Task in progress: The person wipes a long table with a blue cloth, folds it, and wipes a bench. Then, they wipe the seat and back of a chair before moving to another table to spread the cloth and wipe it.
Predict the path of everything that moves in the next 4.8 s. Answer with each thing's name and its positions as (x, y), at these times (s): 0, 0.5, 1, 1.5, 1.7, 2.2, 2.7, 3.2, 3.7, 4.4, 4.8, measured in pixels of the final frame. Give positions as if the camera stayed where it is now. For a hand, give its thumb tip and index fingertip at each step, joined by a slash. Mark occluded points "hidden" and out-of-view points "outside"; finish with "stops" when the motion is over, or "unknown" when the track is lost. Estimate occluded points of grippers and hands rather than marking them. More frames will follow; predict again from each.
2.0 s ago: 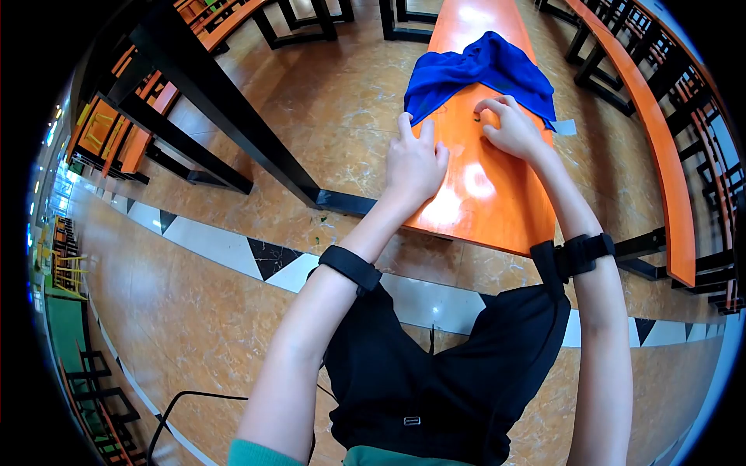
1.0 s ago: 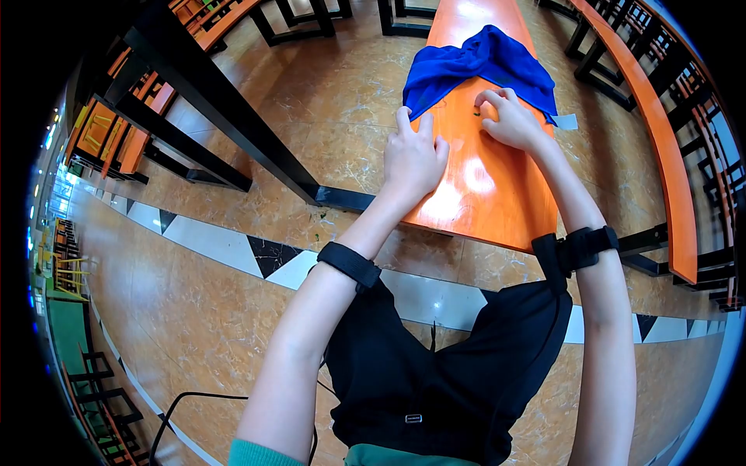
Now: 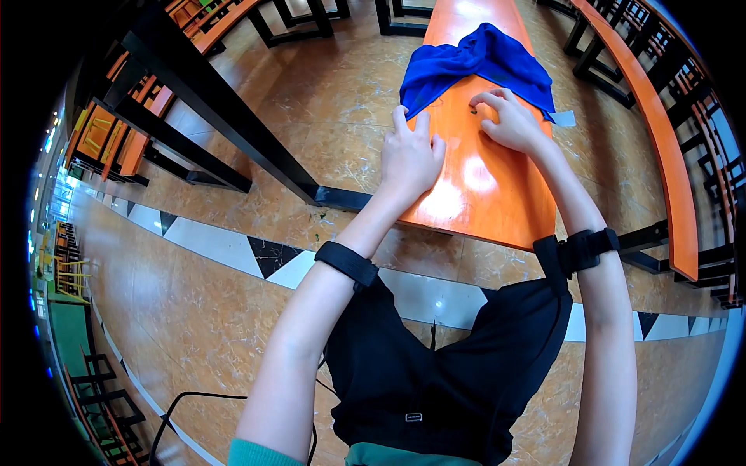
blue cloth: (477, 57) (477, 57) (477, 57) (477, 57) (477, 57) (477, 57) (477, 57) (477, 57) (497, 92) (501, 131) (482, 104)
left hand: (435, 138)/(423, 117) (434, 138)/(422, 117) (435, 137)/(423, 116) (435, 138)/(423, 117) (434, 137)/(424, 116) (435, 136)/(423, 115) (435, 136)/(423, 115) (434, 135)/(414, 104) (417, 126)/(393, 116) (308, 24)/(310, 26) (321, 31)/outside
right hand: (485, 121)/(474, 105) (490, 121)/(479, 104) (487, 121)/(475, 103) (510, 159)/(491, 144) (557, 227)/(544, 209) (565, 257)/(572, 255) (571, 156)/(572, 121) (519, 114)/(518, 97) (547, 179)/(544, 170) (672, 198)/(676, 196) (636, 150)/(632, 140)

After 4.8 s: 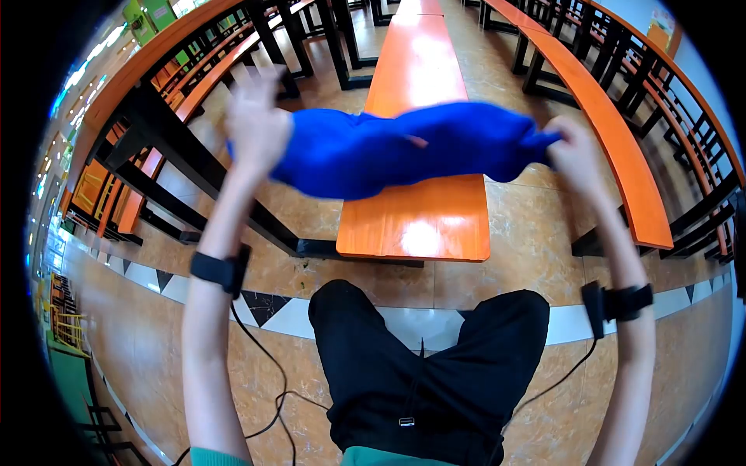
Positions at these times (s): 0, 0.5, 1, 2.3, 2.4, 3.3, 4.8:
blue cloth: (402, 147) (420, 152) (456, 159) (451, 138) (442, 181) (422, 164) (420, 52)
left hand: (275, 112)/(275, 71) (391, 180)/(384, 153) (386, 188)/(388, 161) (296, 149)/(291, 140) (315, 215)/(315, 204) (409, 156)/(392, 128) (417, 61)/(406, 49)
right hand: (553, 144)/(546, 136) (460, 183)/(465, 173) (559, 152)/(557, 157) (573, 173)/(564, 155) (559, 229)/(547, 218) (434, 151)/(436, 126) (427, 62)/(429, 49)

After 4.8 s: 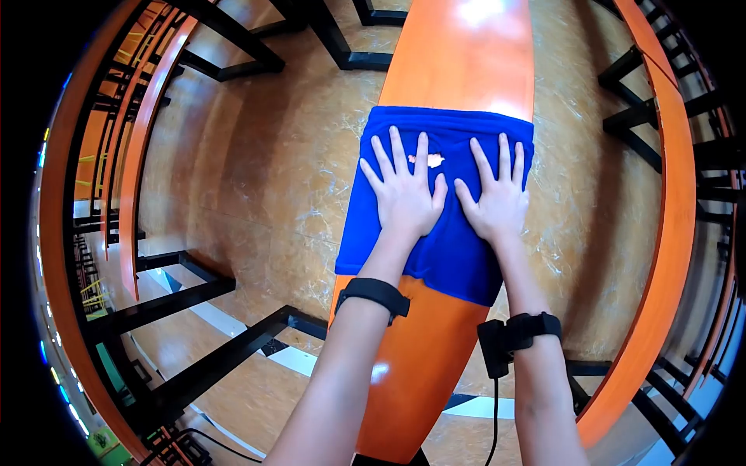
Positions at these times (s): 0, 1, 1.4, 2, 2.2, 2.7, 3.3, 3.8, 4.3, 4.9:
blue cloth: (441, 204) (467, 60) (468, 25) (469, 6) (471, 6) outside outside outside outside (455, 39)
left hand: (438, 176)/(422, 134) (451, 44)/(438, 19) (452, 10)/outside (451, 1)/outside (458, 0)/outside outside unknown
right hand: (459, 182)/(475, 142) (482, 47)/(481, 21) (482, 15)/outside (481, 9)/outside (482, 8)/outside outside outside outside outside (463, 62)/(447, 38)

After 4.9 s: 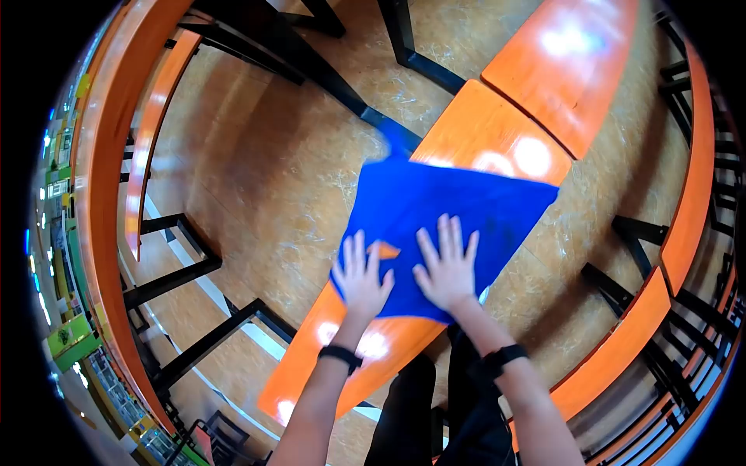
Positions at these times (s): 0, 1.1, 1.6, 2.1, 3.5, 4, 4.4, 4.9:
blue cloth: (434, 224) (316, 361) outside outside outside outside outside (149, 430)
left hand: (388, 271)/(375, 239) (310, 389)/(304, 386) outside outside outside outside outside (152, 435)/(152, 435)
right hand: (416, 268)/(420, 231) (337, 388)/(324, 381) outside/(304, 464) outside outside outside (176, 463)/(176, 460) (144, 423)/(141, 420)

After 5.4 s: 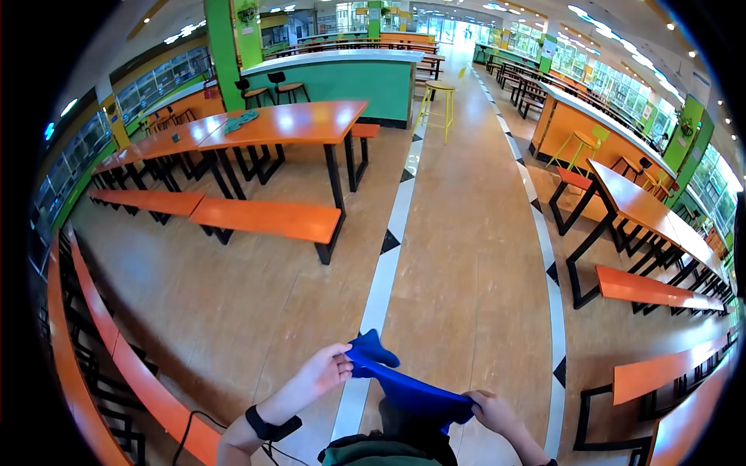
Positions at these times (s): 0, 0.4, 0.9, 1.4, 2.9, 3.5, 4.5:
blue cloth: (408, 391) (407, 250) (408, 144) (424, 113) (434, 78) (443, 63) (439, 79)
left hand: (346, 347)/(347, 350) (349, 224)/(351, 224) (383, 129)/(385, 130) (398, 100)/(401, 101) (419, 72)/(419, 73) (429, 62)/(430, 63) (436, 82)/(439, 77)
right hand: (474, 406)/(465, 397) (467, 271)/(462, 269) (463, 171)/(460, 172) (457, 124)/(455, 125) (453, 83)/(453, 85) (457, 61)/(457, 61) (462, 70)/(466, 67)

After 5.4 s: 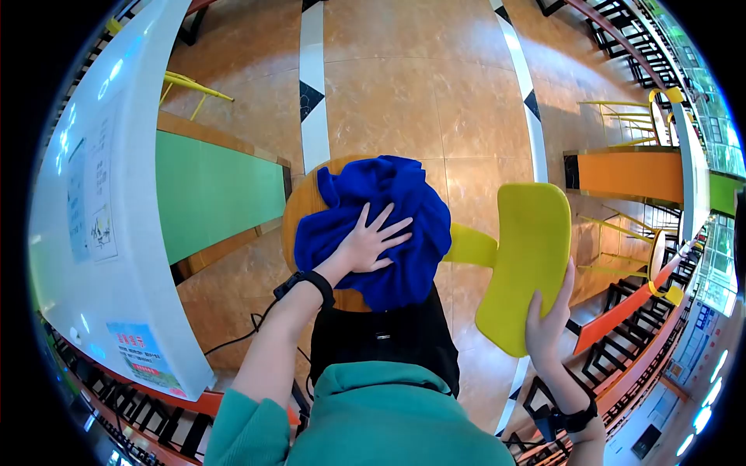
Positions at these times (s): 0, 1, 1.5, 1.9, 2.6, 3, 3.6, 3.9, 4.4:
blue cloth: (377, 227) (345, 216) (336, 216) (338, 226) (488, 215) (476, 276) (502, 223) (474, 212) (492, 220)
left hand: (392, 263)/(410, 235) (298, 222)/(291, 206) (282, 225)/(282, 234) (330, 187)/(324, 184) (540, 233)/(533, 215) (524, 303)/(521, 290) (544, 228)/(542, 217) (505, 205)/(497, 199) (541, 223)/(535, 212)
right hand: (542, 291)/(569, 259) (545, 289)/(574, 259) (547, 289)/(574, 260) (550, 286)/(570, 258) (550, 284)/(569, 257) (558, 283)/(569, 256) (574, 292)/(563, 260) stops

